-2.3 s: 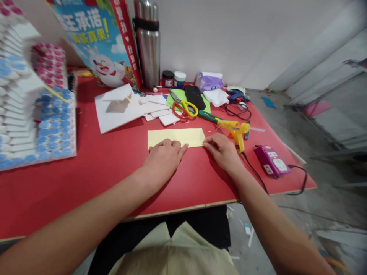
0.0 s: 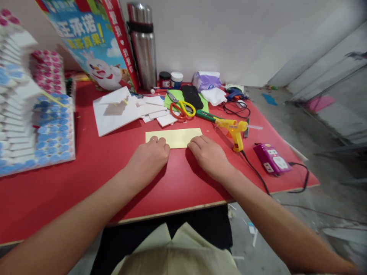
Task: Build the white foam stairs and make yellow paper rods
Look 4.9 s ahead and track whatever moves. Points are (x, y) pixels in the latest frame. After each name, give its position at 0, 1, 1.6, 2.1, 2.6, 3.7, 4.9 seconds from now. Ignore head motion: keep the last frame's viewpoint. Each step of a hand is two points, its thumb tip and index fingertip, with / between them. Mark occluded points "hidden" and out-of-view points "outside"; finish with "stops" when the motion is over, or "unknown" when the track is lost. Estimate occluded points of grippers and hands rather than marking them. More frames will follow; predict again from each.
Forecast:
left hand: (156, 150)/(160, 154) (154, 146)/(159, 150) (154, 147)/(169, 147) (159, 146)/(168, 148) (164, 147)/(165, 149) (159, 146)/(164, 150) (161, 145)/(162, 149)

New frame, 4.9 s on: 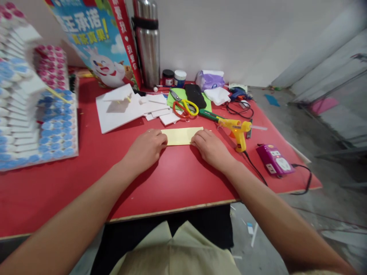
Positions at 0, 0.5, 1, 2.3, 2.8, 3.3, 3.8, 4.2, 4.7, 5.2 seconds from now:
left hand: (163, 143)/(165, 148) (162, 145)/(165, 150) (162, 146)/(164, 150) (169, 149)/(170, 147) (170, 148)/(170, 150) (169, 147)/(170, 149) (165, 146)/(168, 150) (162, 144)/(167, 149) (168, 144)/(167, 148) (168, 143)/(167, 147)

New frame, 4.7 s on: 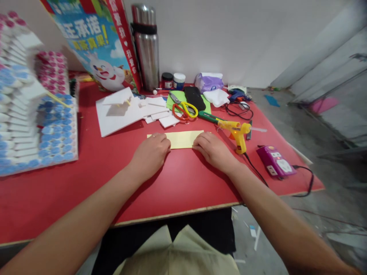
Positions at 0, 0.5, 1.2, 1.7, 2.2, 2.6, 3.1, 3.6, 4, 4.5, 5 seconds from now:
left hand: (167, 147)/(167, 151) (167, 146)/(167, 150) (166, 145)/(175, 147) (169, 147)/(172, 151) (170, 147)/(171, 150) (169, 146)/(170, 151) (164, 145)/(170, 149) (167, 145)/(171, 149) (164, 145)/(171, 148) (167, 141)/(169, 144) (164, 132)/(164, 136)
right hand: (194, 145)/(194, 148) (194, 143)/(194, 146) (194, 142)/(195, 145) (196, 144)/(192, 146) (197, 151)/(193, 151) (199, 146)/(193, 149) (196, 144)/(194, 147) (195, 144)/(195, 147) (194, 146)/(193, 148) (196, 141)/(194, 144) (185, 133)/(181, 132)

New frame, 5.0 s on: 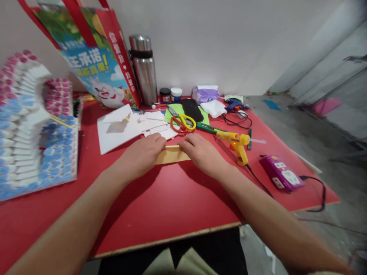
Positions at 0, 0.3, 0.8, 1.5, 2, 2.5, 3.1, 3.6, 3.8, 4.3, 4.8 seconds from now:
right hand: (184, 148)/(180, 147) (180, 152)/(180, 155) (182, 151)/(183, 156) (182, 153)/(182, 157) (182, 150)/(183, 156) (182, 151)/(184, 154) (182, 151)/(185, 155) (182, 151)/(184, 153) (181, 151)/(184, 157) (182, 151)/(182, 152) (182, 151)/(182, 152)

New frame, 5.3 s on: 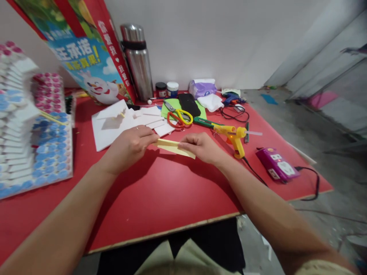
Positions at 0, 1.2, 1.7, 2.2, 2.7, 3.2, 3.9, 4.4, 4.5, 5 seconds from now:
yellow paper strip: (170, 146) (169, 144) (168, 143) (167, 142) (168, 142) (167, 143) (165, 144) (162, 144) (159, 138) (148, 116)
left hand: (153, 139)/(159, 143) (155, 139)/(159, 141) (152, 142)/(155, 147) (151, 141)/(155, 145) (149, 138)/(156, 142) (149, 137)/(157, 141) (148, 138)/(157, 143) (151, 144)/(153, 147) (150, 135)/(152, 129) (144, 102)/(145, 109)
right hand: (177, 145)/(180, 150) (180, 145)/(185, 152) (182, 145)/(182, 146) (181, 144)/(182, 145) (179, 145)/(184, 152) (179, 146)/(183, 155) (178, 148)/(180, 158) (180, 147)/(178, 147) (180, 144)/(180, 145) (174, 141)/(173, 144)

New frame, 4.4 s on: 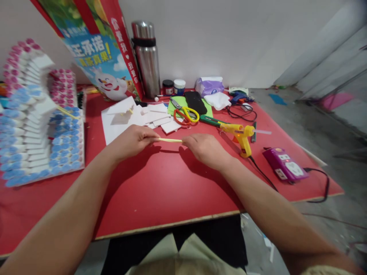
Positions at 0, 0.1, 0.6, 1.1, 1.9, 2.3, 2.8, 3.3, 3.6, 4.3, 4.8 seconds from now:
yellow paper strip: (169, 141) (166, 134) (157, 112) (159, 118) (157, 120) (169, 130) (167, 126) (167, 122) (166, 120) (169, 122) (168, 125)
left hand: (159, 139)/(160, 142) (158, 130)/(159, 125) (153, 98)/(154, 105) (158, 110)/(157, 111) (157, 111)/(156, 112) (168, 116)/(166, 117) (171, 118)/(170, 119) (172, 119)/(172, 118) (175, 118)/(172, 120) (175, 118)/(173, 118) (175, 120)/(170, 124)
right hand: (186, 144)/(184, 144) (187, 141)/(186, 142) (180, 137)/(180, 141) (176, 140)/(176, 147) (174, 143)/(175, 153) (176, 136)/(166, 143) (176, 140)/(176, 149) (179, 137)/(179, 146) (177, 135)/(178, 146) (177, 135)/(179, 145) (175, 140)/(177, 148)

